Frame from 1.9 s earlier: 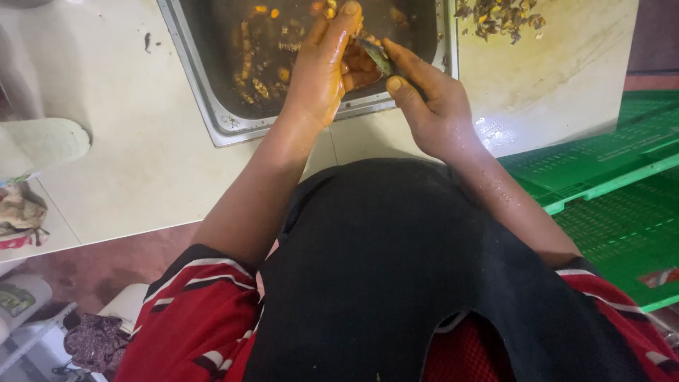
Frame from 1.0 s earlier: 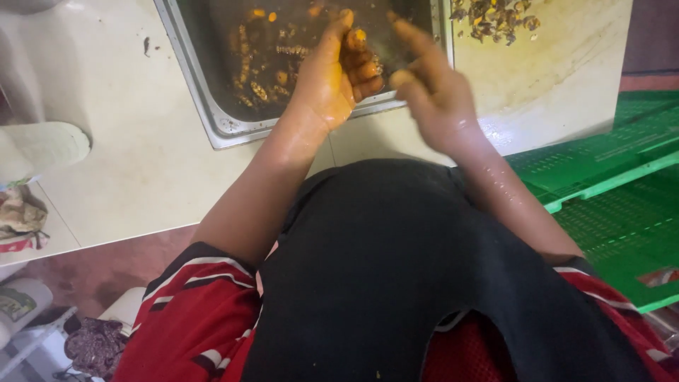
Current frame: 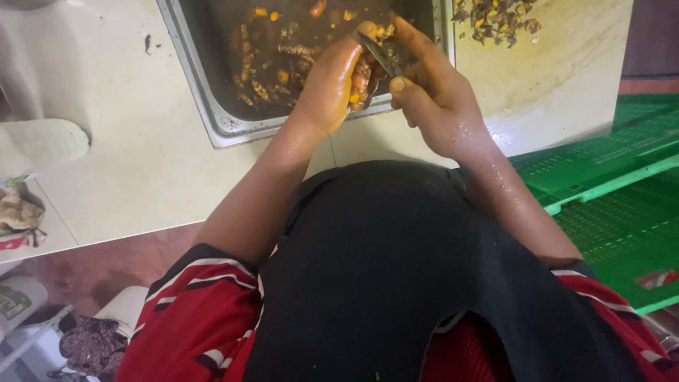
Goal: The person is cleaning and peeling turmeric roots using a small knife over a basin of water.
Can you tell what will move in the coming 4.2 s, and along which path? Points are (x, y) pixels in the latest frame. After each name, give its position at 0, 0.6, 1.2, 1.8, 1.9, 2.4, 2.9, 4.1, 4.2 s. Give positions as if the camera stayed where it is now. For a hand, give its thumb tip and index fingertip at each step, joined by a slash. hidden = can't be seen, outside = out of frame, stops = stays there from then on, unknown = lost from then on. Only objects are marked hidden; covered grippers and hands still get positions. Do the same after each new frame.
small dark-handled knife: (394, 72) (400, 66) (492, 80) (398, 67) (398, 66) (402, 73) (403, 76) (402, 70) (399, 69)
knobbly turmeric root: (365, 66) (369, 75) (365, 66) (371, 66) (370, 65) (372, 69) (372, 74) (376, 54) (374, 54)
left hand: (366, 26)/(361, 76) (381, 43)/(384, 63) (361, 35)/(392, 46) (369, 43)/(390, 41) (367, 48)/(366, 60) (367, 49)/(374, 63) (370, 52)/(377, 70) (370, 16)/(374, 60) (367, 16)/(371, 63)
right hand: (401, 86)/(397, 20) (406, 79)/(401, 32) (508, 33)/outside (409, 81)/(404, 22) (407, 76)/(402, 21) (408, 83)/(404, 30) (411, 87)/(397, 35) (405, 83)/(397, 35) (402, 80)/(395, 37)

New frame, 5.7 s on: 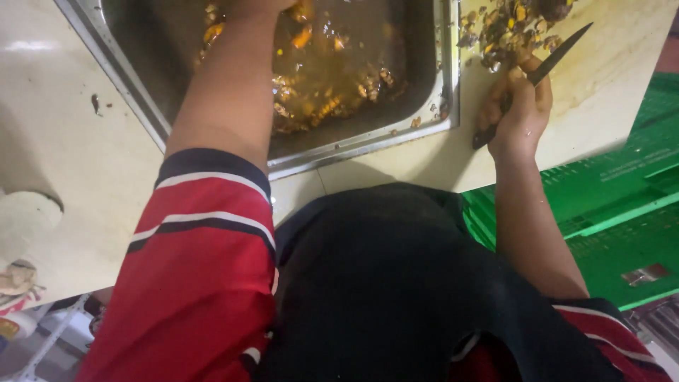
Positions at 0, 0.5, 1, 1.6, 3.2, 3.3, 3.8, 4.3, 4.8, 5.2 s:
small dark-handled knife: (533, 80) (536, 77) (545, 81) (538, 85) (519, 94) (519, 97) (539, 79) (502, 95) (404, 146) (406, 140)
long ridged turmeric root: hidden hidden hidden hidden hidden hidden hidden (349, 46) (387, 109) (389, 121)
right hand: (515, 76)/(512, 59) (523, 72)/(520, 62) (530, 75)/(522, 78) (529, 72)/(523, 90) (530, 74)/(521, 86) (529, 70)/(518, 87) (528, 69)/(521, 72) (519, 81)/(514, 57) (413, 159)/(417, 100) (409, 154)/(415, 108)

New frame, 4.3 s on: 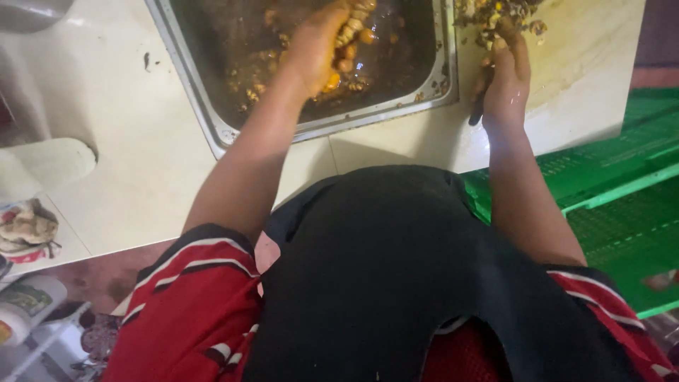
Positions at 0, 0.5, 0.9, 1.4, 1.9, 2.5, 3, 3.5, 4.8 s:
small dark-handled knife: (488, 64) (394, 68) (397, 66) (390, 72) (383, 78) (385, 78) (412, 88) hidden (444, 58)
long ridged turmeric root: (354, 21) (380, 42) (383, 53) (367, 49) (376, 42) (377, 42) (377, 54) (373, 36) (384, 35)
left hand: (347, 7)/(364, 13) (373, 14)/(383, 47) (372, 29)/(391, 51) (355, 23)/(380, 29) (369, 3)/(389, 27) (365, 10)/(382, 28) (365, 10)/(389, 28) outside/(380, 31) (375, 25)/(412, 28)
right hand: (500, 47)/(496, 31) (402, 80)/(403, 23) (400, 79)/(403, 36) (485, 33)/(493, 2) (389, 90)/(387, 42) (388, 91)/(385, 51) (410, 77)/(406, 41) (422, 75)/(428, 22) (447, 60)/(447, 14)

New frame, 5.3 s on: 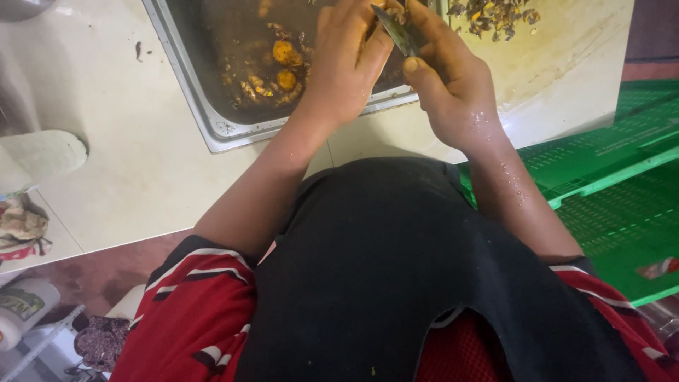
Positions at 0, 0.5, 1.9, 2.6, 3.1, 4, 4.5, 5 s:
small dark-handled knife: (408, 51) (409, 48) (376, 67) (478, 33) (383, 77) (390, 76) (395, 69) (396, 57)
long ridged turmeric root: (390, 19) hidden (368, 27) (363, 28) (379, 27) (383, 33) stops
left hand: (390, 20)/(392, 28) (391, 40)/(382, 37) outside/(374, 14) outside/(372, 9) outside/(406, 0) outside/(414, 11) outside/(418, 14) outside/(410, 11)
right hand: (411, 63)/(418, 7) (415, 59)/(412, 24) (382, 77)/(380, 33) (475, 40)/outside (387, 90)/(386, 44) (395, 89)/(389, 44) (402, 81)/(401, 33) (402, 71)/(396, 31)

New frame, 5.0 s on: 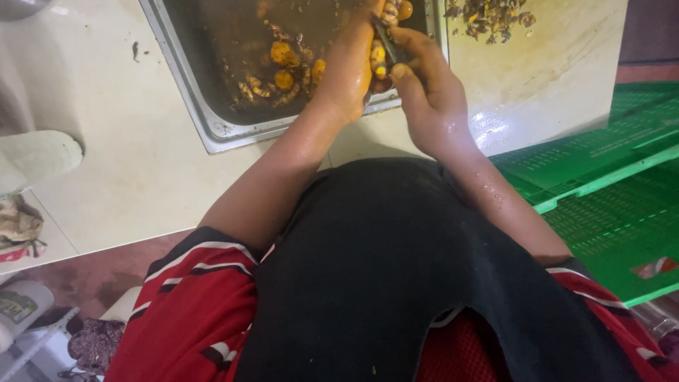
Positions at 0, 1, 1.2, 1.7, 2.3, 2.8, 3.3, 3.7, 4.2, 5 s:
small dark-handled knife: (395, 59) (390, 64) (392, 58) (393, 64) (434, 37) (464, 68) (391, 62) (415, 57) (481, 72) (452, 49)
left hand: outside/(409, 14) outside/(386, 22) outside/(389, 26) (376, 3)/(375, 38) (371, 11)/(369, 31) (370, 11)/(379, 16) (371, 5)/(378, 19) (365, 22)/(367, 22) (258, 39)/(252, 26) (366, 26)/(370, 14)
right hand: (401, 73)/(395, 34) (399, 78)/(394, 24) (400, 68)/(394, 28) (399, 74)/(395, 21) (437, 46)/(436, 4) (459, 46)/outside (399, 72)/(395, 20) (418, 59)/(412, 14) (495, 49)/(503, 25) (449, 59)/(456, 15)

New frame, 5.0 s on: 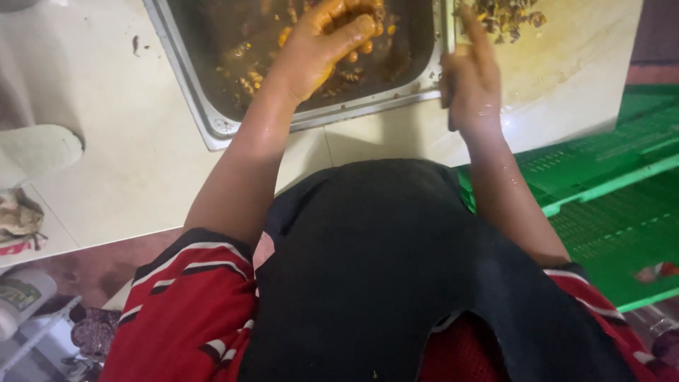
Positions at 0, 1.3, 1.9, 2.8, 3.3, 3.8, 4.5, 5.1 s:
small dark-handled knife: (457, 48) (457, 49) (409, 52) (446, 41) (495, 64) stops
small turmeric piece: (373, 21) (383, 12) (391, 12) (387, 19) hidden hidden hidden hidden
left hand: (369, 24)/(374, 11) (379, 22)/outside (380, 3)/(391, 7) (375, 10)/(386, 19) unknown
right hand: (454, 59)/(462, 12) (459, 37)/outside (413, 64)/(422, 0) (445, 47)/outside (507, 44)/(510, 12) (510, 46)/(522, 14) (508, 47)/(511, 17) (507, 50)/(514, 16)

